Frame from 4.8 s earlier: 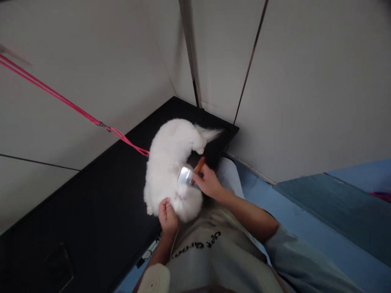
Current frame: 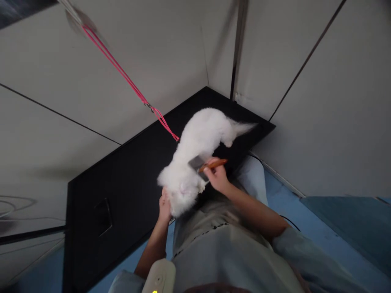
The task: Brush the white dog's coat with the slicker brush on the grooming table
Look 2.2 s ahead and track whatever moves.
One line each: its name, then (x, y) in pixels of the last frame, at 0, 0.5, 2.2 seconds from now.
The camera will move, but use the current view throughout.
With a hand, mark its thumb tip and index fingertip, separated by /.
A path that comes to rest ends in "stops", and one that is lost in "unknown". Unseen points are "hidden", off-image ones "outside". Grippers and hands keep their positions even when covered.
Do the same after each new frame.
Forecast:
slicker brush with orange handle: (205, 166) (198, 164) (204, 202)
right hand: (201, 171)/(203, 168) (196, 172)/(198, 169) (201, 194)/(203, 197)

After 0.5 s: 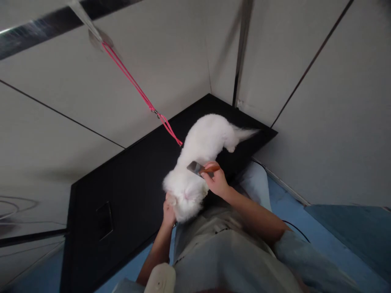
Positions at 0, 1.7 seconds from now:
slicker brush with orange handle: (202, 169) (207, 207)
right hand: (200, 177)/(202, 174) (204, 199)/(207, 203)

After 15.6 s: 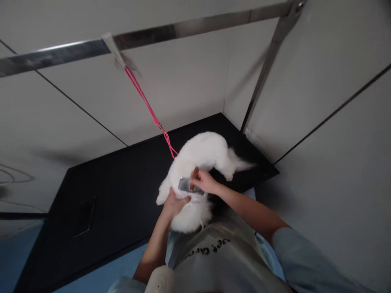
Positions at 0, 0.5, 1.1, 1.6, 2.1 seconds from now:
slicker brush with orange handle: (190, 181) (193, 173) (193, 174) (191, 155) (189, 167)
right hand: (194, 173)/(196, 171) (196, 169)/(198, 168) (196, 169)/(197, 167) (188, 164)/(190, 163) (187, 170)/(189, 169)

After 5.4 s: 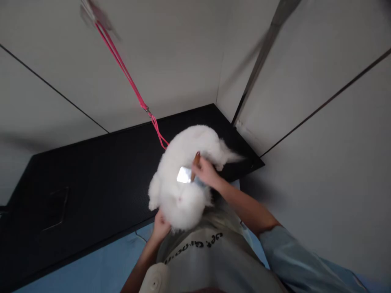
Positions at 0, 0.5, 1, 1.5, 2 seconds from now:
slicker brush with orange handle: (191, 171) (185, 181) (189, 162) (202, 152) (204, 192)
left hand: (174, 214)/(175, 210) (180, 207)/(182, 195) (170, 222)/(173, 216) (164, 212)/(164, 209) (169, 209)/(171, 209)
right hand: (191, 169)/(194, 169) (189, 162)/(192, 161) (186, 165)/(188, 163) (199, 156)/(201, 155) (202, 198)/(204, 194)

